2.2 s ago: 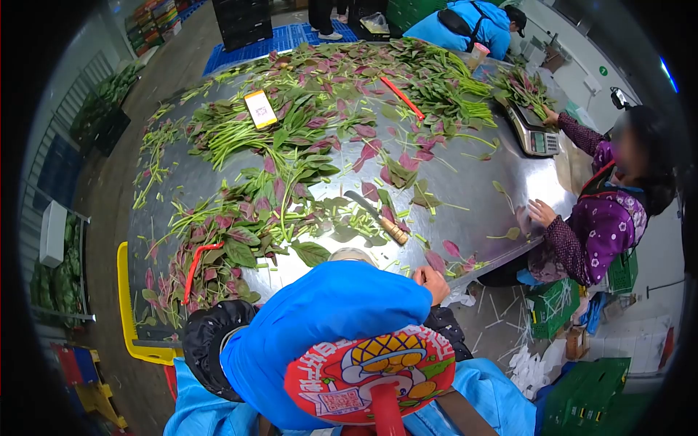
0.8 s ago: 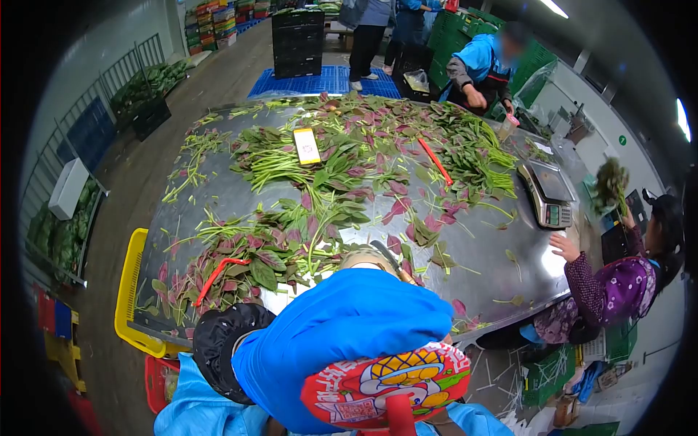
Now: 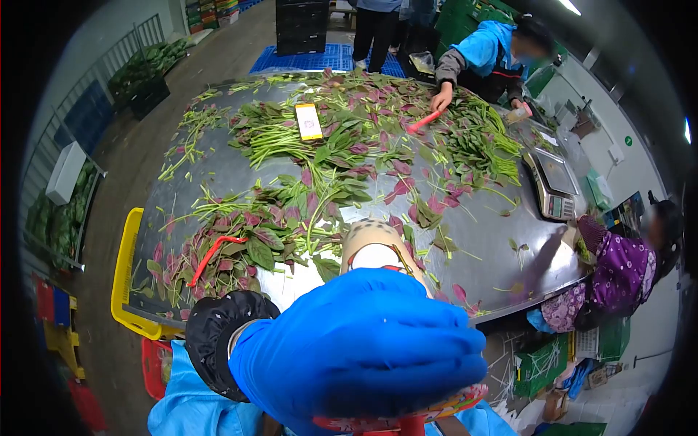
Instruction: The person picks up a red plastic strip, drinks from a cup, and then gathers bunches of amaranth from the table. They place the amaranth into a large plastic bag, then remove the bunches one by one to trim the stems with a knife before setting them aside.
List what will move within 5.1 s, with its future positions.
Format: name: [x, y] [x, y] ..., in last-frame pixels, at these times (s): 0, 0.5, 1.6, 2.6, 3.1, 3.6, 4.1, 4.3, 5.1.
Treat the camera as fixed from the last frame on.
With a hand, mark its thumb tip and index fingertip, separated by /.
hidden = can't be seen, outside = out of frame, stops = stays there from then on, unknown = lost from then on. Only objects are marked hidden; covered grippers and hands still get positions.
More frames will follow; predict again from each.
drink cup with red printed lid and straw: [384, 327] [377, 325] [383, 341] [391, 362] [394, 361] [404, 345] [407, 349] [409, 355] [410, 356]
left hand: [408, 417]/[456, 366] [395, 394]/[447, 356] [425, 389]/[440, 350] [415, 401]/[446, 343] [408, 404]/[442, 325] [403, 394]/[440, 299] [406, 394]/[440, 304] [409, 394]/[442, 312] [409, 393]/[442, 315]

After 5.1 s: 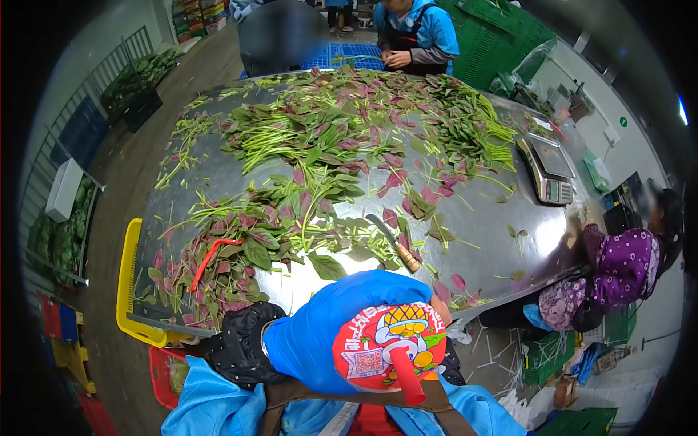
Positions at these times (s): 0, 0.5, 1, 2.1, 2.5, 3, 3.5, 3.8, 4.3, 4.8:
drink cup with red printed lid and straw: [390, 344] [386, 345] [386, 362] [379, 365] [381, 373] [379, 368] [377, 366] [373, 371] [282, 366] [244, 369]
left hand: [393, 383]/[420, 302] [393, 389]/[418, 303] [397, 407]/[432, 316] [391, 409]/[423, 316] [380, 420]/[423, 328] [390, 416]/[423, 324] [394, 410]/[417, 326] [388, 411]/[425, 329] [309, 387]/[270, 328] [257, 373]/[230, 361]

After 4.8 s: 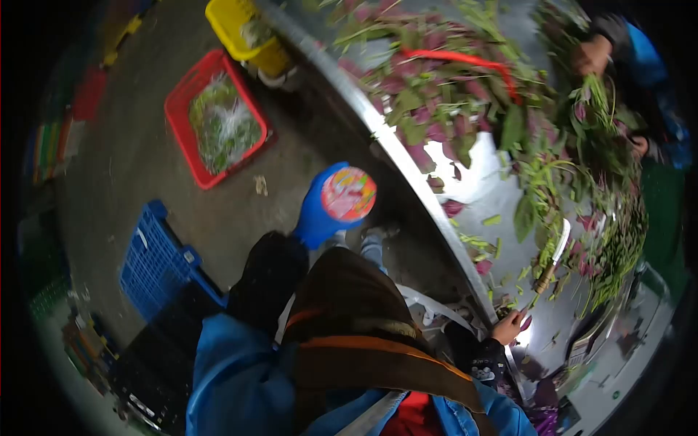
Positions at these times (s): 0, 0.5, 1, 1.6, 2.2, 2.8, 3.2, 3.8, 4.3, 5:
drink cup with red printed lid and straw: [349, 194] [366, 97] hidden hidden hidden hidden hidden hidden hidden hidden
red plastic strip: [469, 59] [469, 59] [469, 59] [469, 59] [469, 59] outside outside stops
small bunch of amaranth: hidden hidden hidden hidden hidden [520, 78] [520, 78] [512, 64] [590, 81] [501, 34]
left hand: [362, 216]/[342, 167] [368, 92]/[372, 80] [336, 133]/[341, 129] [304, 236]/[303, 233] [477, 163]/[477, 151] outside [478, 123]/[500, 105] [465, 111]/[483, 98] outside [503, 105]/[508, 120]
right hand: [516, 310]/[516, 310] [521, 316]/[520, 315] [522, 320]/[527, 319] [521, 314]/[513, 320] [587, 216]/[581, 231] [535, 149]/[533, 151] [560, 101]/[561, 100] [507, 50]/[514, 50] [619, 82]/[614, 58] [558, 175]/[551, 173]

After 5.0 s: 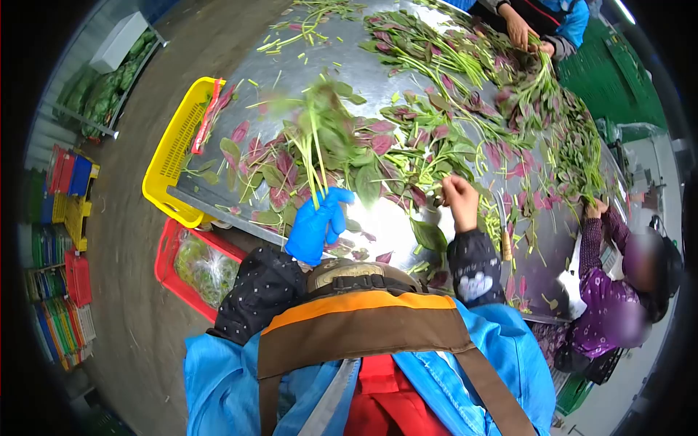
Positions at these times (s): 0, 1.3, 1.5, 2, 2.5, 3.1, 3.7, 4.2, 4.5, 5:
large bunch of amaranth: [425, 46] [425, 46] [426, 45] [420, 46] [458, 9] [365, 172] [380, 158] [400, 152] [411, 185] [441, 203]
small bunch of amaranth: [318, 142] [318, 145] [315, 155] [309, 162] [308, 133] hidden hidden hidden hidden hidden
left hand: [340, 205]/[353, 206] [358, 204]/[363, 214] [357, 210]/[364, 210] [352, 205]/[360, 208] [359, 159]/[364, 159] [376, 225]/[384, 225] [375, 227]/[382, 224] [425, 205]/[422, 217] [416, 277]/[457, 259] [498, 211]/[503, 200]
right hand: [441, 182]/[437, 183] [454, 81]/[453, 77] [472, 79]/[473, 64] [455, 72]/[457, 64] [486, 40]/[489, 39] [378, 210]/[372, 209] [386, 210]/[377, 199] [408, 230]/[401, 219] [426, 293]/[418, 285] [576, 200]/[576, 164]

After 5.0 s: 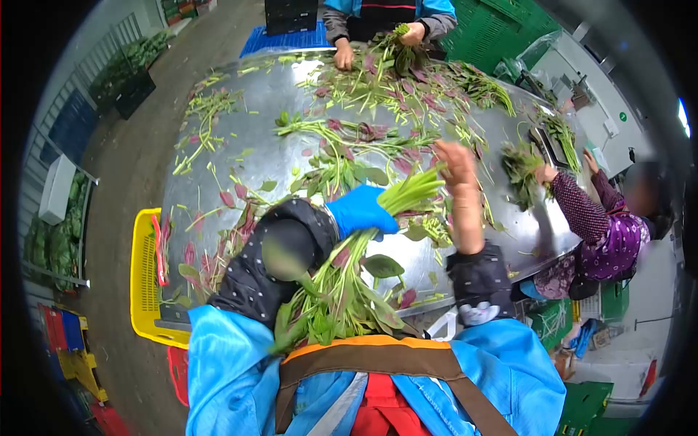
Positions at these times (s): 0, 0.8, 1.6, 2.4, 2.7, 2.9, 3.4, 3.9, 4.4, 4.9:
curved knife with wooden handle: [442, 223] [449, 216] [423, 227] [443, 226] [435, 225] [428, 225] stops
large bunch of amaranth: [354, 245] [349, 214] [347, 224] [412, 201] [423, 215] [388, 233] [407, 249] [427, 249] [432, 260] [428, 267]
left hand: [397, 229]/[401, 216] [399, 220]/[400, 210] [402, 222]/[401, 217] [436, 189]/[440, 161] [446, 198]/[440, 164] [372, 193]/[366, 175] [338, 224]/[323, 215] [347, 224]/[333, 205] [338, 207]/[338, 205] [379, 232]/[373, 227]
right hand: [452, 182]/[444, 147] [451, 239]/[460, 228] [425, 238]/[429, 236] [448, 241]/[461, 213] [405, 236]/[416, 188] [402, 247]/[402, 231] [421, 251]/[418, 245] [437, 263]/[433, 246] [451, 282]/[436, 274] [446, 294]/[427, 282]

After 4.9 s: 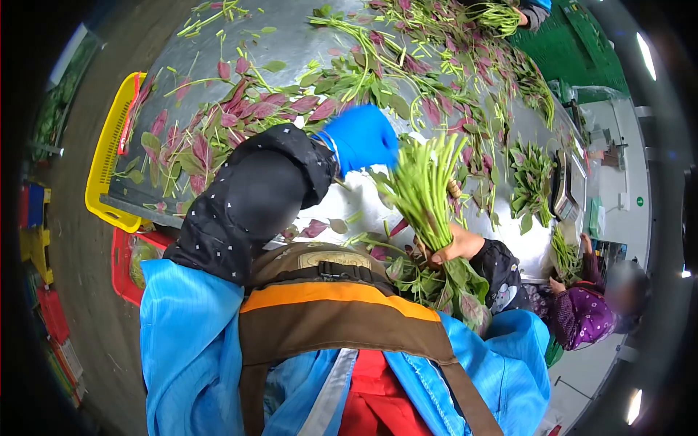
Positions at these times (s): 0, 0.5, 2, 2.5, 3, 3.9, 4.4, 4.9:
large bunch of amaranth: [436, 229] [436, 242] [451, 249] [427, 270] [428, 216] [361, 163] [359, 165] [316, 158]
left hand: [393, 160]/[387, 152] [394, 143]/[401, 136] [332, 120]/[333, 101] [372, 260]/[397, 243] [356, 259]/[367, 244] [363, 229]/[361, 213] [359, 223]/[362, 214] [327, 208]/[333, 195]
right hand: [434, 267]/[418, 243] [444, 278]/[415, 252] [457, 278]/[427, 264] [433, 296]/[411, 290] [442, 206]/[422, 179] [362, 208]/[355, 202] [367, 210]/[359, 203] [507, 201]/[503, 198]

